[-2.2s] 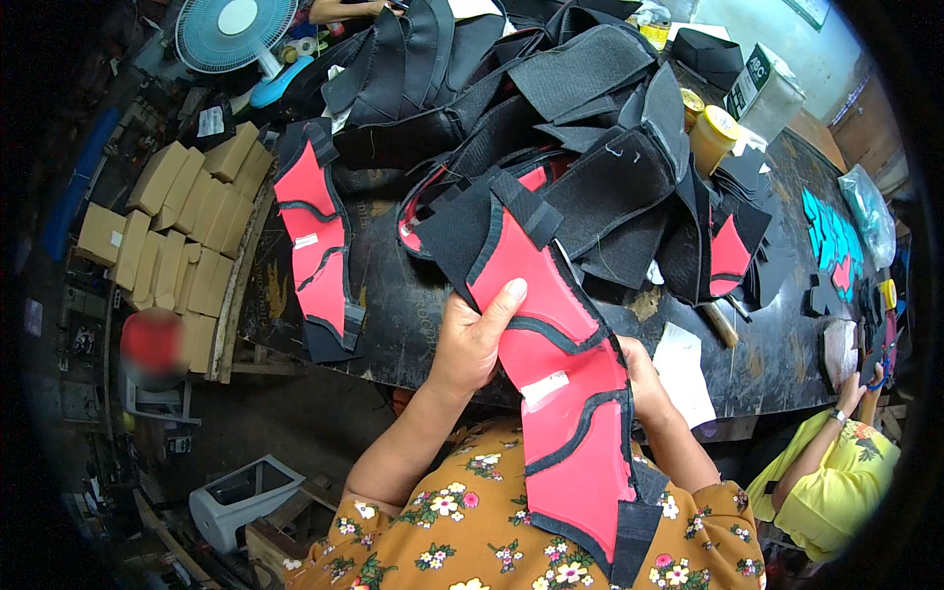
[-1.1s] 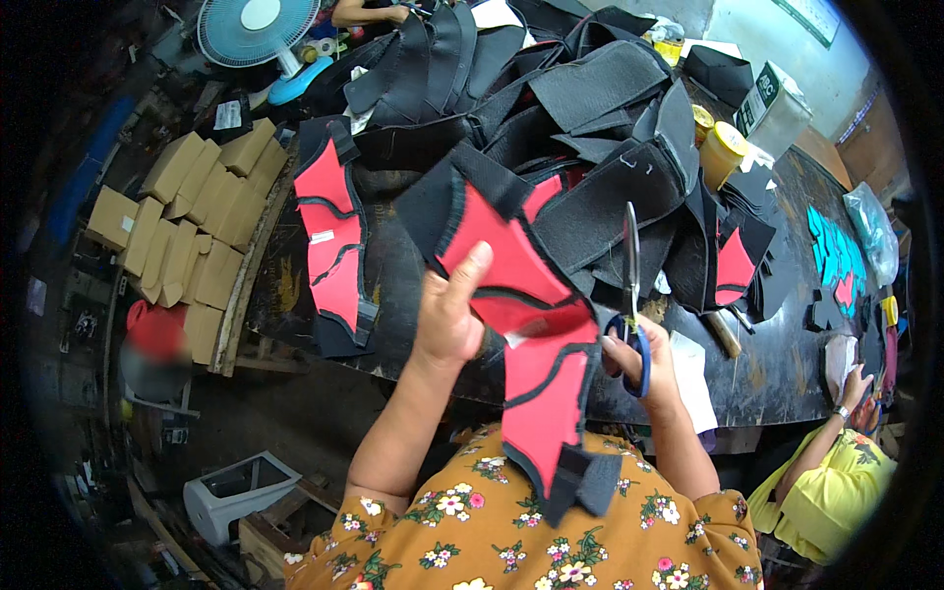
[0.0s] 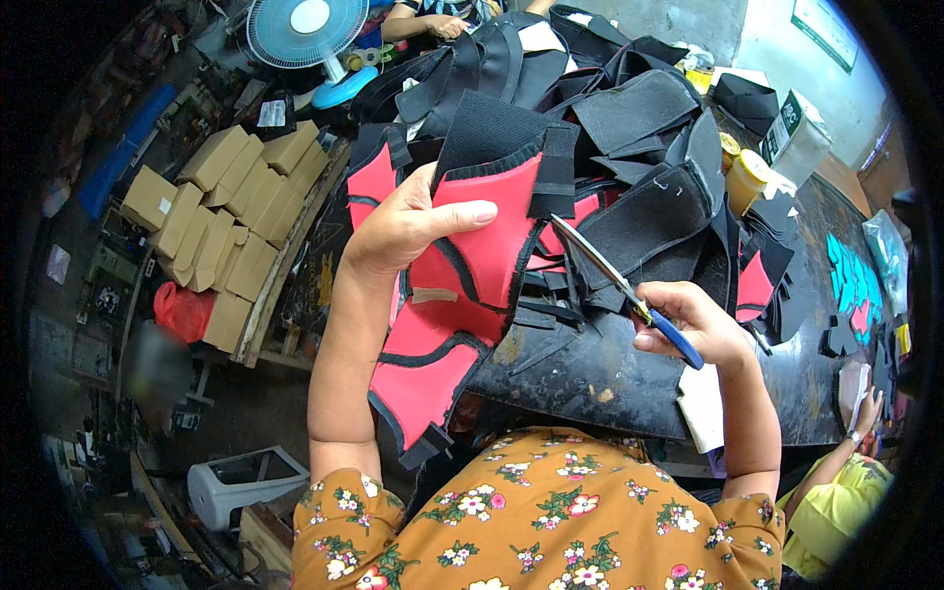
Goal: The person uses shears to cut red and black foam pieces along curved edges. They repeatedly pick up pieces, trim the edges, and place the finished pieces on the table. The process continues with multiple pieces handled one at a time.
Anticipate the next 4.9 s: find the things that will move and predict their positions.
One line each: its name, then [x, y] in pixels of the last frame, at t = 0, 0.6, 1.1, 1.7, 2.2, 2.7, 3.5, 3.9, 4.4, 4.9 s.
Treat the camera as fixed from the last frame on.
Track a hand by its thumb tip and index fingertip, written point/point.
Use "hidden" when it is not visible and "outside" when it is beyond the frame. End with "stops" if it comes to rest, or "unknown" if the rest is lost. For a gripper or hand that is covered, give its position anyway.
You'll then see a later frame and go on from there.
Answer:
blue-handled shears: [631, 298] [627, 303] [616, 279] [593, 387] [622, 363] [647, 352] [633, 365] [652, 346] [705, 319] [667, 310]
red and black foam piece: [460, 288] [463, 293] [447, 297] [346, 199] [397, 232] [383, 232] [375, 246] [403, 245] [387, 241] [387, 241]
red and black foam piece: [637, 221] [637, 221] [637, 221] [637, 221] [637, 221] [637, 221] [637, 221] [637, 221] [665, 215] [578, 171]
left hand: [490, 213]/[498, 160] [484, 218]/[490, 171] [473, 230]/[479, 174] [350, 126]/[339, 98] [408, 180]/[370, 141] [344, 160]/[326, 141] [379, 240]/[336, 188] [427, 200]/[377, 140] [716, 182]/[680, 127] [561, 188]/[552, 129]
right hand: [630, 348]/[652, 330] [626, 353]/[658, 333] [646, 315]/[658, 280] [617, 405]/[626, 382] [618, 403]/[642, 380] [635, 389]/[653, 376] [622, 397]/[640, 385] [640, 373]/[641, 376] [701, 334]/[678, 348] [677, 338]/[640, 348]

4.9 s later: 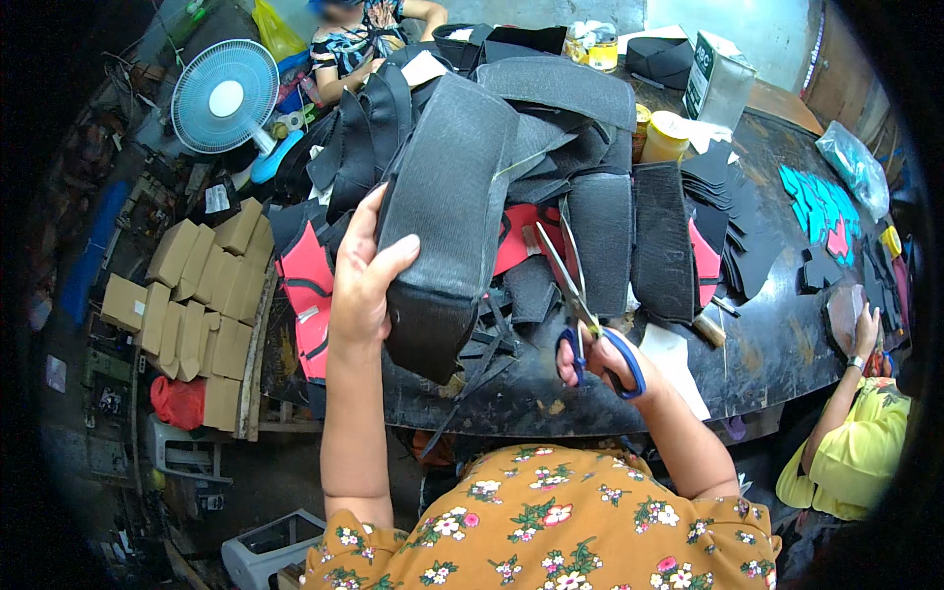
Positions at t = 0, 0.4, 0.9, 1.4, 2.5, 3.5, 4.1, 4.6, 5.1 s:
blue-handled shears: [584, 314] [552, 243] [554, 249] [537, 251] [557, 354] [537, 356] [562, 364] [560, 343] [547, 312]
red and black foam piece: [450, 206] [441, 230] [477, 276] [475, 259] [448, 242] [439, 227] [454, 244] [463, 260] [473, 279]
left hand: [416, 238]/[406, 179] [408, 286]/[388, 226] [428, 302]/[437, 288] [470, 333]/[483, 303] [412, 348]/[421, 297] [461, 333]/[454, 299] [494, 344]/[485, 314] [464, 312]/[478, 281] [499, 330]/[462, 288]
right hand: [597, 343]/[569, 358] [581, 252]/[538, 300] [567, 281]/[535, 297] [502, 294]/[508, 280] [576, 394]/[606, 361] [530, 403]/[539, 393] [538, 394]/[523, 370] [565, 408]/[553, 394] [558, 384]/[544, 360]

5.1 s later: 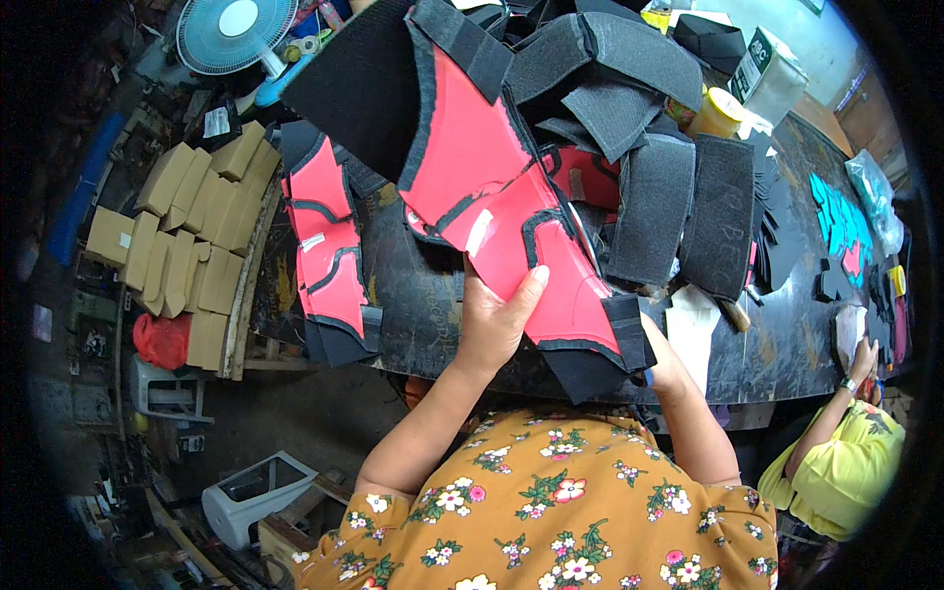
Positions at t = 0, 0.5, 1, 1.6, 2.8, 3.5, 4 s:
blue-handled shears: [593, 265] [578, 271] [584, 292] [594, 304] [603, 333] [615, 330] [572, 249]
red and black foam piece: [509, 218] [491, 246] [505, 261] [527, 284] [542, 342] [562, 363] [576, 365]
left hand: [545, 277]/[505, 225] [484, 229]/[477, 226] [498, 243]/[492, 240] [507, 259]/[506, 246] [505, 281]/[502, 248] [519, 277]/[514, 243] [526, 273]/[529, 244]
right hand: [598, 345]/[582, 317] [598, 360]/[585, 340] [584, 352]/[591, 350] [582, 345]/[593, 335] [590, 365]/[588, 351] [583, 357]/[566, 332] [577, 357]/[569, 335]

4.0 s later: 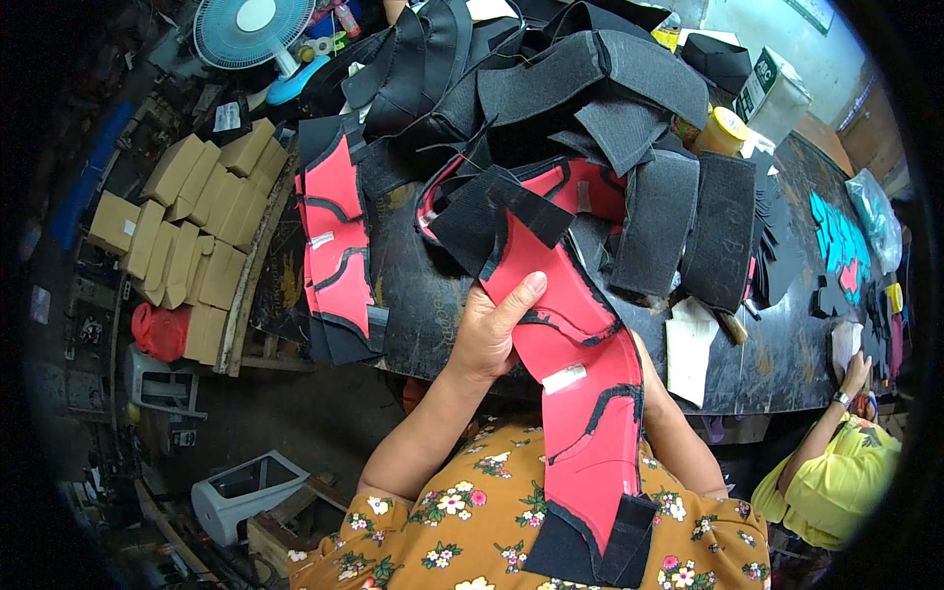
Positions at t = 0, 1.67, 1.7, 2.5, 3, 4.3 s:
blue-handled shears: [578, 258] [618, 315] [618, 318] [758, 252] [688, 254] [692, 327]
red and black foam piece: [583, 366] [351, 221] [354, 222] stops
red and black foam piece: [721, 232] [721, 232] [721, 232] [723, 230] [683, 206] [575, 275]
left hand: [536, 277]/[539, 250] [359, 196]/[311, 156] [366, 200]/[321, 160] [359, 198]/[330, 151] [593, 279]/[583, 229] [555, 214]/[559, 194]
right hand: [580, 363]/[572, 341] [611, 353]/[623, 355] [611, 354]/[624, 357] [728, 255]/[745, 256] [658, 284]/[672, 259] [684, 364]/[687, 368]

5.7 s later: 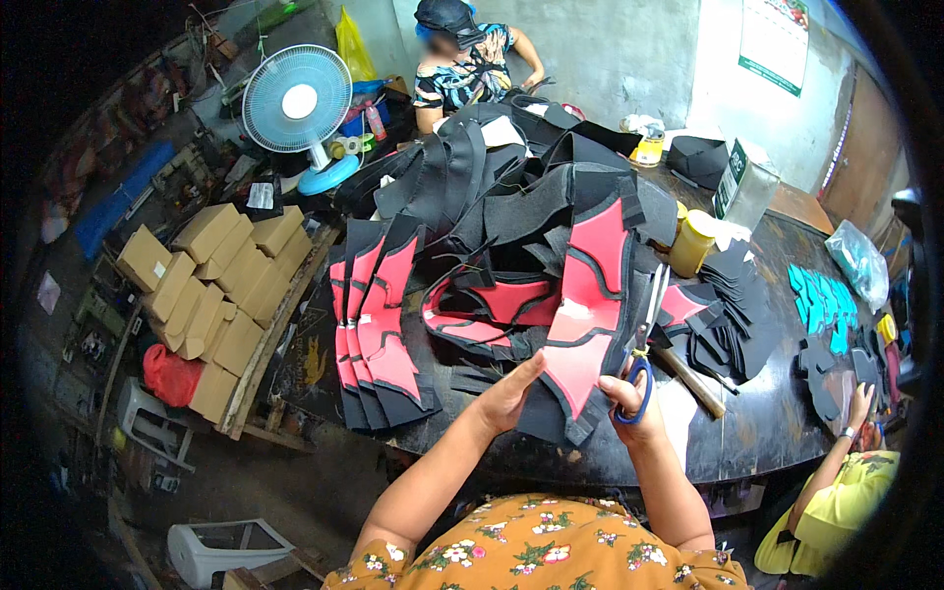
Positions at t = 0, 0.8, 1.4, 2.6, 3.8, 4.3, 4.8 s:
blue-handled shears: [643, 342] [627, 412] [621, 404] [594, 406] [593, 396] [614, 457] [597, 398]
red and black foam piece: [587, 313] [546, 266] [545, 271] [525, 289] [522, 311] [516, 320] [523, 321]
left hand: [542, 354]/[572, 360] [529, 349]/[535, 311] [520, 358]/[528, 325] [536, 362]/[537, 342] [551, 379]/[546, 360] [556, 383]/[552, 368] [558, 389]/[556, 374]
right hand: [604, 381]/[602, 352] [634, 445]/[640, 439] [624, 441]/[649, 421] [580, 437]/[587, 437] [590, 442]/[572, 412] [579, 451]/[573, 430] [588, 432]/[575, 413]

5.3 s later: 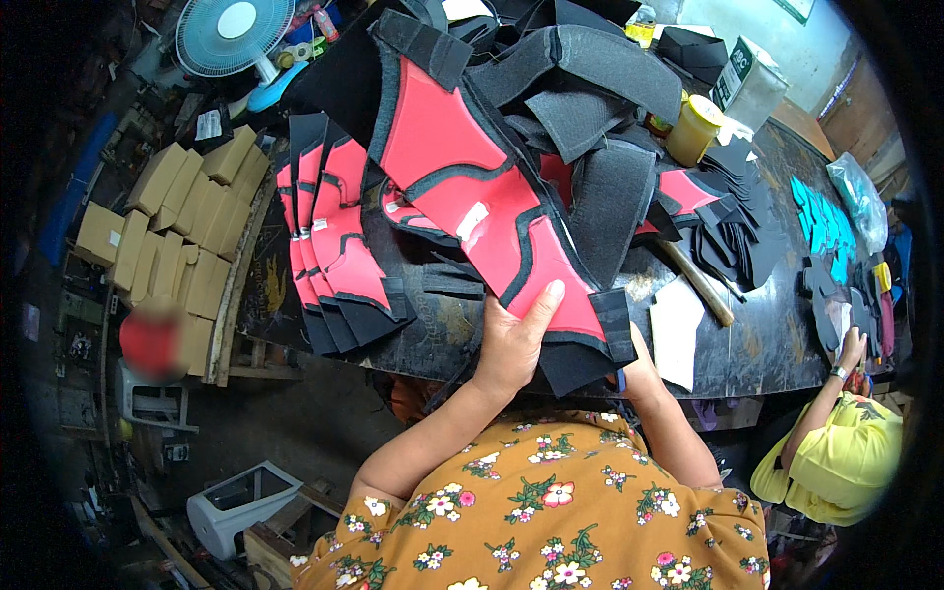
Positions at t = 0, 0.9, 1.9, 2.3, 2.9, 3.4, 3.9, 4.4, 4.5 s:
blue-handled shears: [619, 378] [598, 304] [572, 287] [584, 306] [590, 313] [599, 313] [588, 325] [587, 293] [583, 285]
red and black foam piece: [496, 211] [510, 225] [487, 244] [510, 267] [522, 289] [540, 310] [546, 353] [565, 358] [567, 358]
left hand: [557, 287]/[551, 264] [497, 257]/[467, 218] [463, 234]/[472, 225] [493, 254]/[503, 245] [501, 263]/[510, 247] [521, 288]/[530, 271] [498, 270]/[503, 238] [513, 259]/[508, 226] [514, 260]/[509, 227]
right hand: [580, 353]/[570, 324] [589, 346]/[586, 339] [579, 349]/[565, 331] [574, 334]/[576, 330] [581, 351]/[584, 340] [590, 345]/[587, 337] [583, 361]/[566, 345] [577, 361]/[557, 333] [575, 361]/[557, 331]

